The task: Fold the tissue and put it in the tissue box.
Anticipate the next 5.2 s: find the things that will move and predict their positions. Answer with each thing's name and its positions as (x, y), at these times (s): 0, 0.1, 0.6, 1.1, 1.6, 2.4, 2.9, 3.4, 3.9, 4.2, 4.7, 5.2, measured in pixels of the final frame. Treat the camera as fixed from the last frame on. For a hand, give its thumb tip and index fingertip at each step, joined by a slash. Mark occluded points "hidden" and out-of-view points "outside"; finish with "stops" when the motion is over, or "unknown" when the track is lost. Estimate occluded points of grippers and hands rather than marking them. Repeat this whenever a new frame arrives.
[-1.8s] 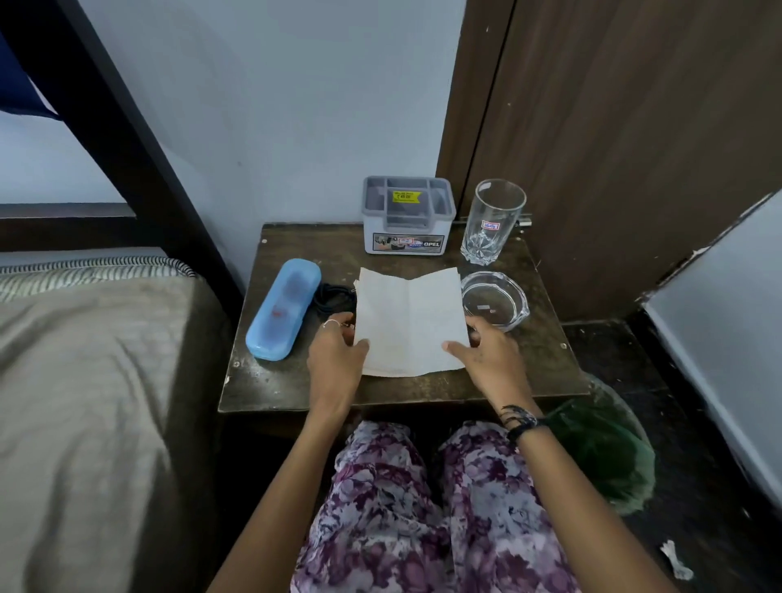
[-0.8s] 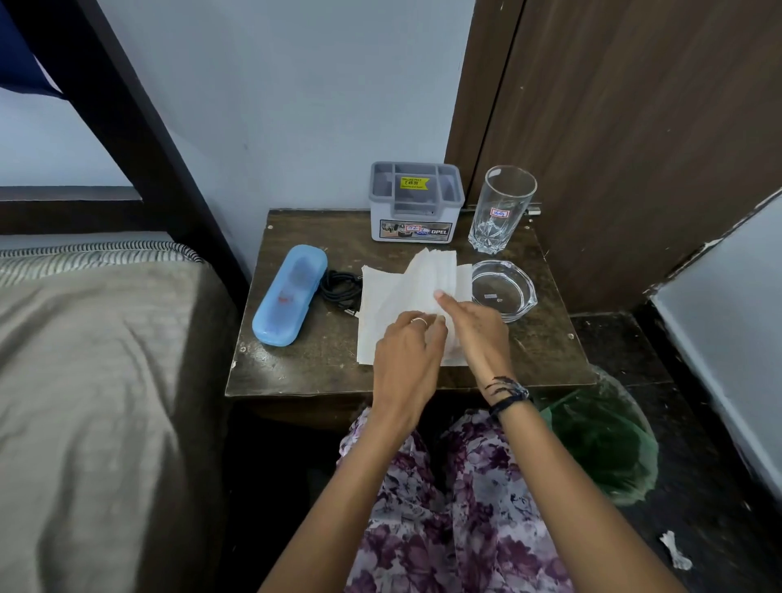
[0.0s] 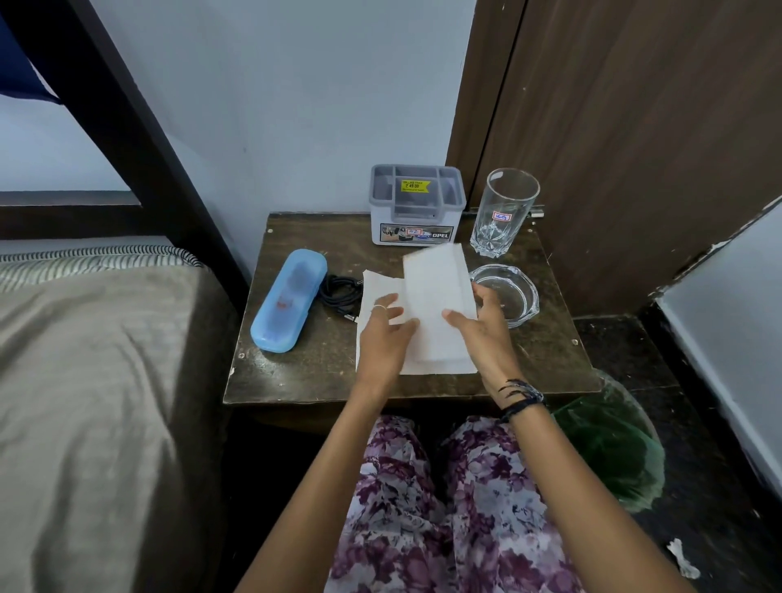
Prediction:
white tissue bundle: (439, 297) (434, 272) (429, 276) (428, 297) (416, 301) (416, 299) (425, 298) (432, 293) (437, 300) (452, 294) (437, 283) (429, 282)
white tissue bundle: (413, 342) (413, 342) (413, 342) (413, 342) (413, 342) (413, 342) (413, 342) (413, 342) (399, 324) (401, 305) (407, 351) (407, 351)
left hand: (415, 315)/(402, 293) (413, 303)/(406, 284) (408, 310)/(411, 296) (410, 319)/(414, 307) (407, 291)/(403, 298) (406, 307)/(397, 311) (403, 296)/(402, 313) (407, 304)/(411, 313) (360, 321)/(363, 288) (398, 333)/(405, 301) (412, 280)/(425, 282) (407, 314)/(417, 299)
right hand: (443, 307)/(463, 283) (443, 297)/(452, 272) (441, 303)/(441, 281) (449, 285)/(435, 297) (440, 303)/(440, 298) (448, 318)/(441, 280) (425, 291)/(451, 337) (417, 283)/(455, 335) (444, 305)/(457, 324) (463, 297)/(483, 285) (449, 289)/(451, 270) (438, 310)/(436, 300)

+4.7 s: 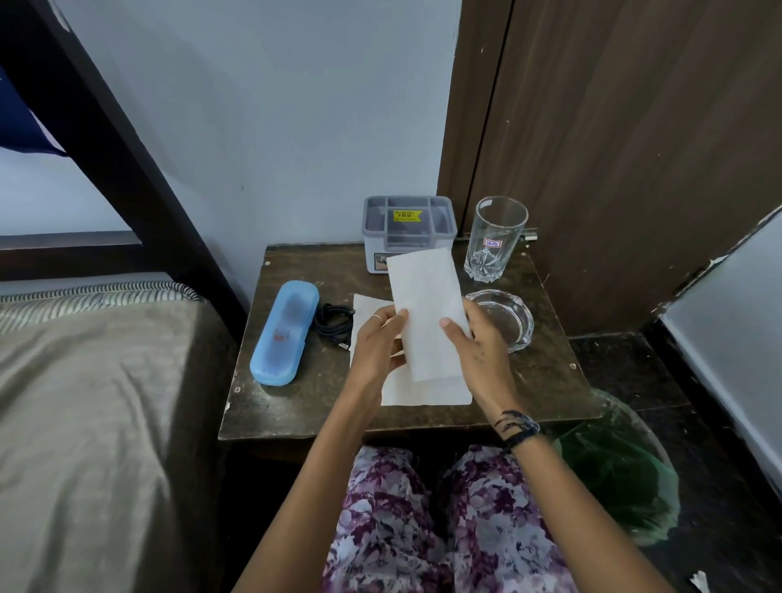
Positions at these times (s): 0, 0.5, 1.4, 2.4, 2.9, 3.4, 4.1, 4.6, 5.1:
white tissue bundle: (429, 312) (422, 310) (418, 172) (415, 189) (413, 197) (417, 198) (413, 210) (403, 216) (403, 211)
left hand: (405, 310)/(417, 312) (402, 343)/(411, 328) (396, 197)/(393, 195) (394, 221)/(401, 213) (396, 235)/(398, 222) (408, 216)/(396, 213) (400, 236)/(385, 237) (391, 227)/(375, 233) (388, 232)/(374, 233)
right hand: (442, 317)/(443, 298) (432, 338)/(431, 328) (428, 207)/(434, 204) (424, 225)/(423, 218) (423, 234)/(427, 232) (418, 249)/(419, 239) (417, 216)/(432, 216) (413, 229)/(418, 214) (406, 211)/(415, 213)

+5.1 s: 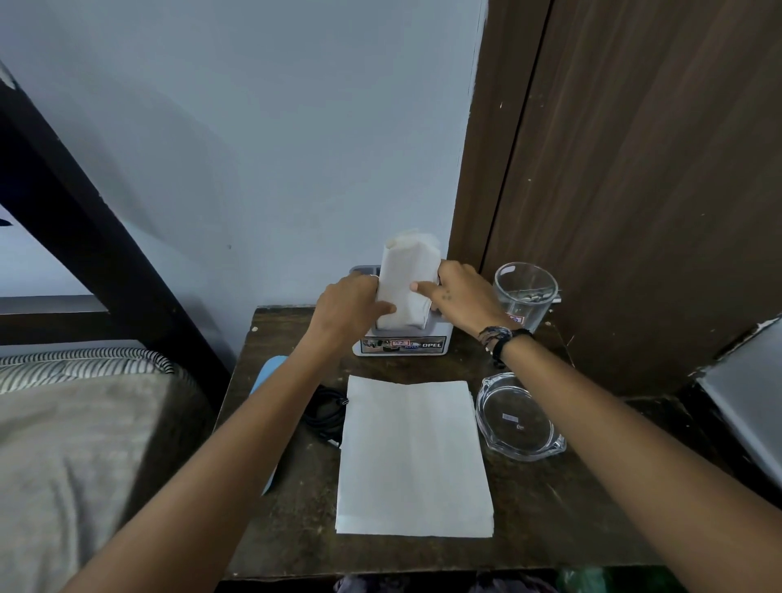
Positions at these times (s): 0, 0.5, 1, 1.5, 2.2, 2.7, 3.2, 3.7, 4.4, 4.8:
white tissue bundle: (408, 279) (408, 264) (410, 226) (399, 238) (396, 244) (409, 255) (411, 258) (420, 283) stops
white tissue bundle: (413, 456) (413, 456) (413, 456) (413, 456) (413, 456) (413, 456) (413, 456) (425, 453) (404, 451) (430, 458)
left hand: (391, 301)/(375, 300) (389, 270)/(367, 277) (383, 257)/(383, 247) (384, 275)/(379, 267) (391, 272)/(370, 276) (393, 272)/(379, 278) (390, 283)/(381, 256) (383, 433)/(383, 406) (376, 480)/(334, 443) (411, 465)/(441, 469)
right hand: (412, 279)/(423, 280) (417, 256)/(422, 242) (419, 251)/(418, 247) (413, 265)/(414, 256) (414, 277)/(411, 267) (430, 270)/(441, 276) (431, 265)/(445, 246) (455, 408)/(457, 400) (447, 473)/(466, 433) (475, 443)/(459, 465)

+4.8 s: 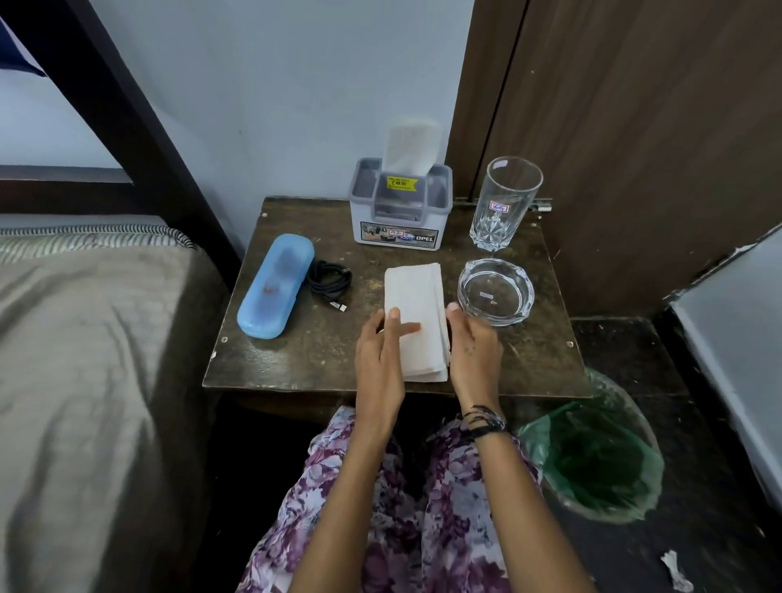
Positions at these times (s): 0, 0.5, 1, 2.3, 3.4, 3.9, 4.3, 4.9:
white tissue bundle: (415, 320) (423, 298) (419, 295) (410, 155) (406, 160) (398, 161) (410, 172) (396, 168)
left hand: (397, 309)/(422, 322) (401, 309)/(404, 290) (392, 323)/(401, 293) (383, 178)/(380, 176) (383, 178)/(382, 172) (395, 173)/(378, 177) (399, 182)/(382, 174) (386, 187)/(375, 180)
right hand: (452, 304)/(438, 325) (438, 309)/(450, 278) (421, 324)/(420, 306) (416, 185)/(423, 156) (421, 187)/(420, 175) (413, 192)/(417, 175) (412, 178)/(438, 182) (409, 176)/(417, 130)

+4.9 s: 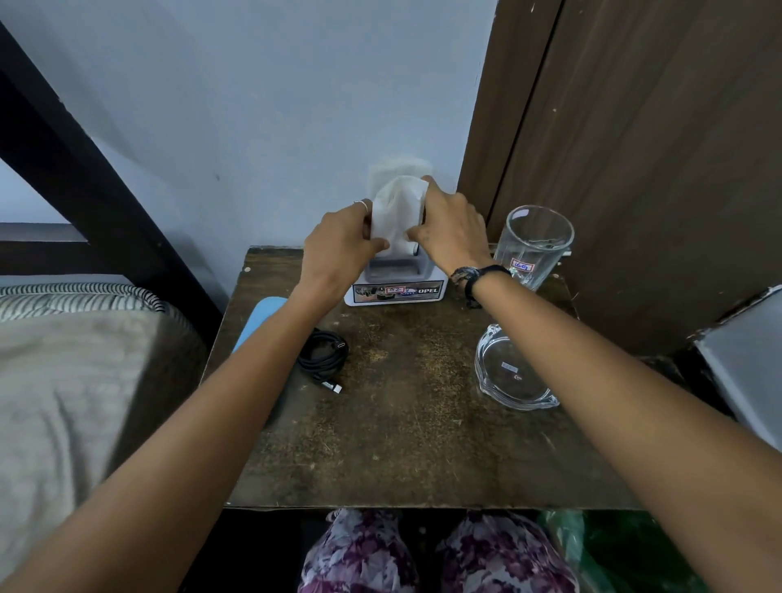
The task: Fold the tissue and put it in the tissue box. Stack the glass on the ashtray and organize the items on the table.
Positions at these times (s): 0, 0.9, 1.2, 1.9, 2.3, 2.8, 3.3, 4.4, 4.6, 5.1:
white tissue bundle: (398, 216) (397, 213) (401, 200) (415, 218) stops
clear drinking glass: (532, 248) (532, 248) (532, 248) (530, 256) (558, 244) (552, 333) (551, 335) (522, 246) stops
clear glass ashtray: (514, 370) (514, 370) (514, 370) (514, 370) (514, 370) (514, 370) (514, 370) (507, 282) stops
left hand: (387, 241)/(374, 232) (373, 239)/(358, 214) (428, 245)/(420, 220) (542, 278)/(508, 226) (577, 272)/(533, 207) (575, 362)/(524, 295) (556, 368)/(509, 306) (495, 295)/(495, 287) (493, 297)/(494, 291) (494, 302)/(492, 290)
right hand: (414, 227)/(422, 175) (406, 229)/(420, 209) (434, 234)/(452, 195) (509, 279)/(543, 236) (532, 279)/(562, 222) (525, 370)/(551, 300) (531, 381)/(562, 296) (514, 306)/(529, 271) (515, 308)/(529, 271) (517, 310)/(544, 255)

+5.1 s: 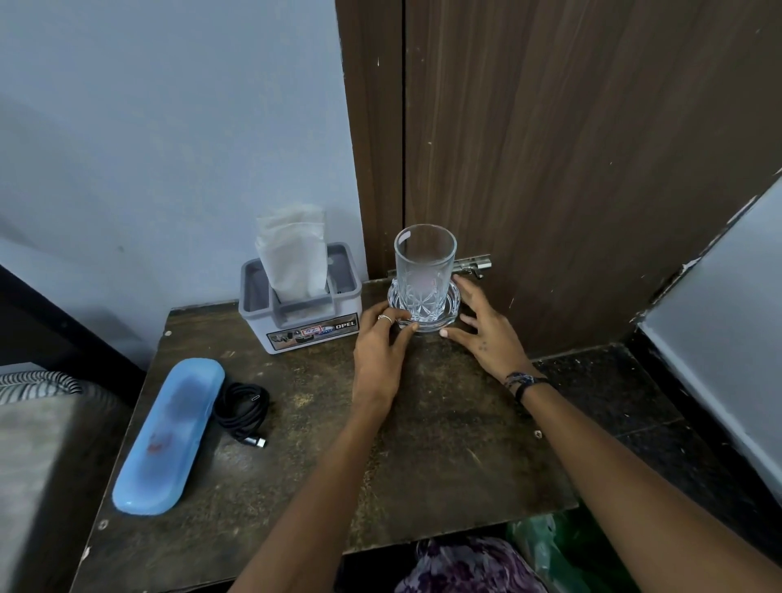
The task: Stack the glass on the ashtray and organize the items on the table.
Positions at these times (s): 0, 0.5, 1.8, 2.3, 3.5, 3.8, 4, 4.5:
grey plastic tissue holder: (303, 303) (303, 303) (316, 298) (337, 299) (330, 303) stops
coiled black cable: (242, 410) (242, 410) (242, 410) (242, 410) (238, 336) stops
left hand: (412, 326)/(410, 315) (370, 429)/(383, 388) (281, 334)/(269, 313) (292, 326)/(280, 307) (255, 368)/(240, 340) (258, 381)/(247, 344) (236, 439)/(234, 390) (178, 474)/(126, 453)
right hand: (437, 330)/(453, 273) (385, 445)/(386, 380) (331, 332)/(367, 297) (356, 332)/(391, 304) (262, 365)/(254, 321) (266, 378)/(259, 327) (235, 435)/(230, 397) (167, 484)/(160, 429)

